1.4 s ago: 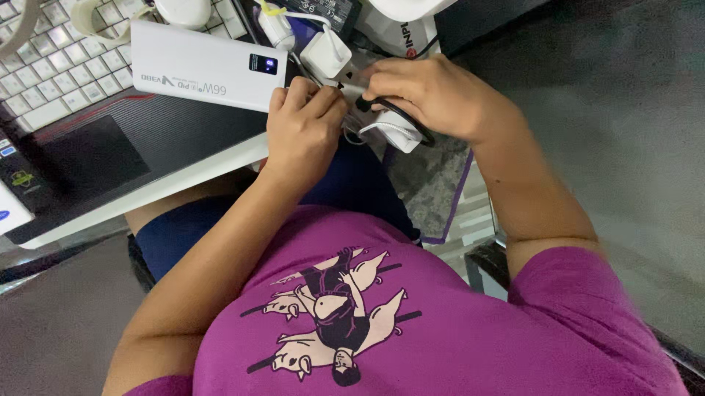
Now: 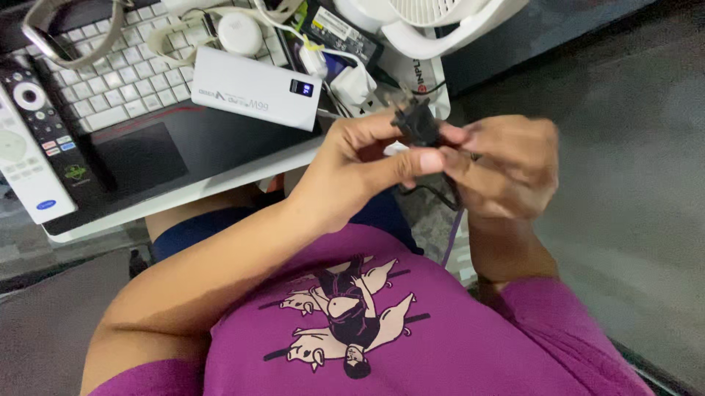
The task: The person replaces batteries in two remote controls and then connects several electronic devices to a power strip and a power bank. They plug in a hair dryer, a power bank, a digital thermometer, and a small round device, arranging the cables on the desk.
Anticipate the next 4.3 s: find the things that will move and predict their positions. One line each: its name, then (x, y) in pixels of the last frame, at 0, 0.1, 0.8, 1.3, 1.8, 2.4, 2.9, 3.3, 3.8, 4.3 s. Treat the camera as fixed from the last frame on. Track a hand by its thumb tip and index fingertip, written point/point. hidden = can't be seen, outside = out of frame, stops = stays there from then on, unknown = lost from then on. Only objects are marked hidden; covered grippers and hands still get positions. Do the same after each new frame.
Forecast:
black plug with cord: (416, 121) (408, 101) (318, 36) outside (307, 14) (337, 73) (332, 69) stops
chunky white charger: (414, 148) (414, 148) (414, 148) (414, 148) (414, 148) (414, 148) (414, 148) (416, 152) (421, 148) (439, 144)
left hand: (436, 162)/(452, 140) (429, 139)/(443, 120) outside (323, 16)/outside outside (345, 5)/outside (369, 156)/(378, 138) (369, 151)/(374, 140) (370, 147)/(375, 138) (365, 150)/(371, 133)
right hand: (432, 158)/(442, 163) (449, 145)/(455, 134) (347, 147)/(330, 128) (318, 118)/(311, 79) (313, 103)/(315, 53) (351, 149)/(339, 121) (428, 178)/(421, 129) (403, 160)/(423, 144) (407, 152)/(433, 137) (423, 147)/(450, 135)

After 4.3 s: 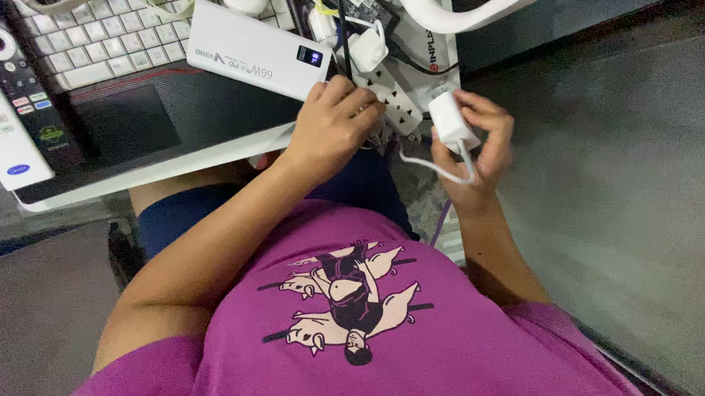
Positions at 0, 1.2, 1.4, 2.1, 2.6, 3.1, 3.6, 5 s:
chunky white charger: (453, 121) (446, 86) (442, 61) (431, 42) stops
slim white charger with thin cable: (368, 48) (368, 48) (368, 48) (368, 48) (368, 48) (378, 58) (379, 57) (408, 61)
left hand: (371, 126)/(380, 108) (375, 138)/(380, 102) (368, 137)/(376, 99) (352, 135)/(360, 97) (328, 81)/(328, 34) (360, 92)/(343, 64) (365, 89)/(343, 70) (310, 47)/(297, 0)
right hand: (433, 126)/(462, 113) (461, 94)/(462, 78) (458, 71)/(465, 55) (446, 62)/(458, 43) (434, 88)/(438, 72) (367, 84)/(390, 60) (370, 78)/(398, 54) (412, 63)/(424, 41)

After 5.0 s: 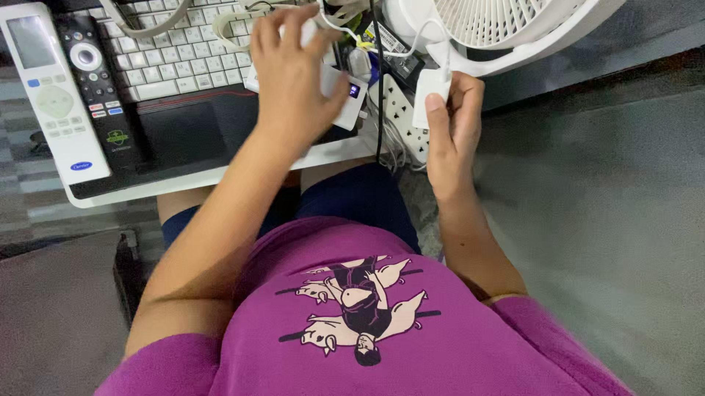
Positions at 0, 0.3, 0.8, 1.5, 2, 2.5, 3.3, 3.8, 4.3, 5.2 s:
slim white charger with thin cable: (431, 97) (429, 88) (429, 91) (406, 70) (392, 58) (402, 87) stops
small round white device: hidden (304, 28) (291, 8) (281, 16) (238, 30) (199, 42) (191, 46) stops
left hand: (339, 78)/(333, 38) (310, 40)/outside (295, 23)/outside (288, 34)/outside (251, 55)/(230, 6) (215, 57)/(188, 13) (202, 68)/(180, 18) (301, 4)/outside outside (287, 13)/outside
right hand: (431, 98)/(442, 79) (425, 94)/(444, 73) (425, 89)/(451, 63) (401, 86)/(419, 53) (393, 86)/(402, 60) (400, 95)/(411, 68) (405, 100)/(413, 80) (387, 61)/(385, 47) (396, 83)/(395, 67) (333, 15)/outside

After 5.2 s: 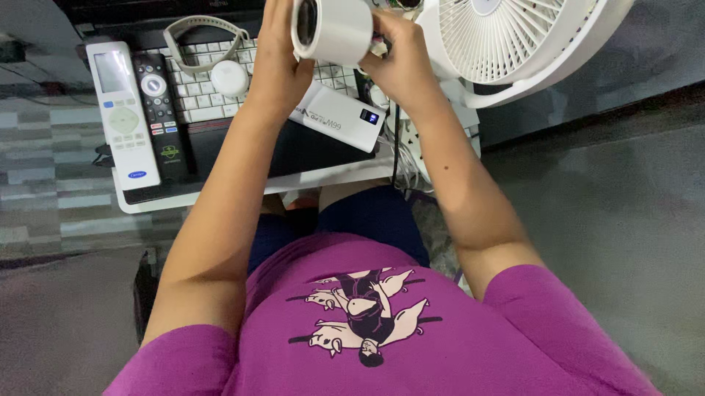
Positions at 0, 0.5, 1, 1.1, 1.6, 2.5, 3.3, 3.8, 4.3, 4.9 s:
white hair dryer: (333, 29) (313, 23) (326, 29) (324, 29) (324, 28) (350, 11) (346, 20) (317, 37) hidden hidden
white power bank: (334, 116) (334, 116) (334, 116) (334, 116) (334, 116) (334, 116) (334, 116) (342, 111) (331, 138) (308, 146)
left hand: (311, 48)/outside (326, 41)/(308, 10) (316, 44)/outside (317, 45)/outside (313, 45)/(305, 8) (321, 35)/outside (317, 30)/(325, 14) (348, 156)/(364, 95) (336, 158)/(347, 116) (318, 170)/(328, 121)
right hand: (350, 51)/(348, 19) (352, 40)/(340, 23) (357, 44)/(343, 24) (357, 45)/(342, 22) (357, 51)/(343, 33) (376, 54)/(374, 42) (364, 61)/(353, 30) (451, 155)/(450, 141) (431, 154)/(429, 141) (394, 151)/(391, 139)

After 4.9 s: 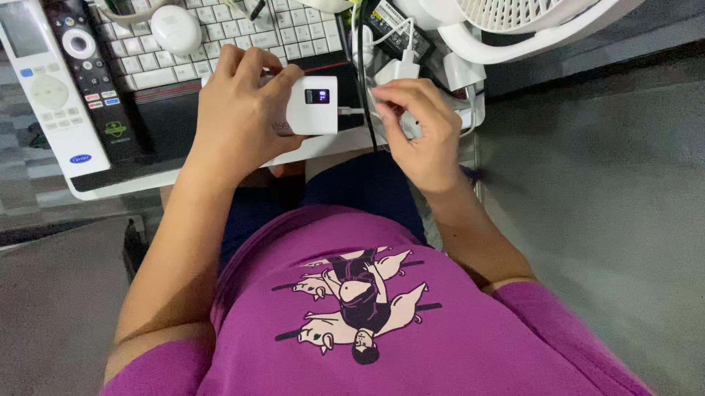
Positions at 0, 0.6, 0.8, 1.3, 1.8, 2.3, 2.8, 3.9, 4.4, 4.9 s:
white power bank: (273, 106) (267, 99) (262, 97) (256, 94) (201, 77) (244, 94) (236, 93) (220, 94) stops
white charging cable with metal connectors: (350, 111) (345, 103) (340, 102) (334, 97) (345, 83) (358, 72) (378, 73) (378, 79) stops
left hand: (293, 134)/(300, 73) (287, 127)/(293, 68) (285, 125)/(288, 67) (281, 122)/(282, 66) (230, 108)/(212, 46) (273, 115)/(276, 57) (305, 104)/(299, 36) (353, 60)/(351, 19) (354, 76)/(362, 25) (355, 82)/(360, 23)
right hand: (379, 108)/(375, 93) (352, 106)/(343, 92) (352, 104)/(340, 92) (354, 98)/(333, 89) (369, 83)/(344, 54) (375, 82)/(372, 48) (387, 84)/(398, 58) (386, 90)/(396, 67) stops

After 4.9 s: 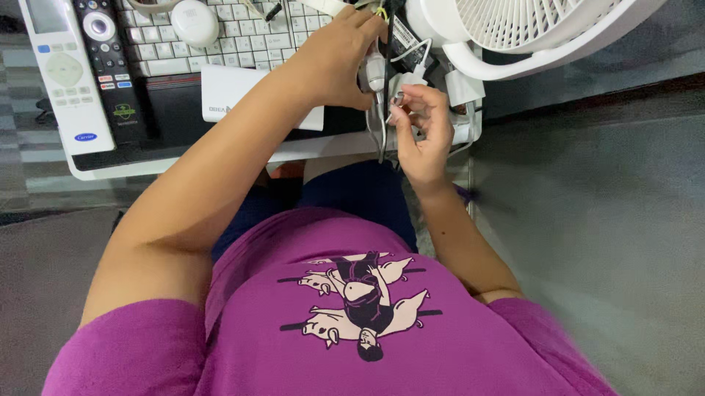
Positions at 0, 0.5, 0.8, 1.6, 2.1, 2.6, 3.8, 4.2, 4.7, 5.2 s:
white power bank: (259, 98) (259, 98) (259, 98) (259, 98) (259, 98) (259, 98) (259, 98) (292, 97) (330, 63) (343, 51)
small device with blue-lit display: (376, 69) (323, 52) (308, 48) (317, 110) (306, 157) (36, 118) (332, 18) stops
white charging cable with metal connectors: (397, 100) (390, 69) (369, 67) (360, 120) (350, 146) (394, 121) (401, 66) (431, 62) (395, 65) hidden
left hand: (368, 97)/(380, 43) (324, 75)/(315, 34) (315, 71)/(300, 25) (326, 144)/(336, 75) (304, 181)/(325, 128) (102, 137)/(58, 69) (329, 44)/outside (299, 137)/(309, 80) (337, 98)/(349, 49) (333, 98)/(347, 45)
right hand: (395, 109)/(407, 88) (390, 83)/(409, 57) (372, 81)/(381, 57) (360, 132)/(362, 112) (357, 162)/(350, 147) (399, 133)/(397, 114) (401, 78)/(411, 55) (430, 63)/(452, 28) (392, 76)/(405, 44) (366, 103)/(376, 53)

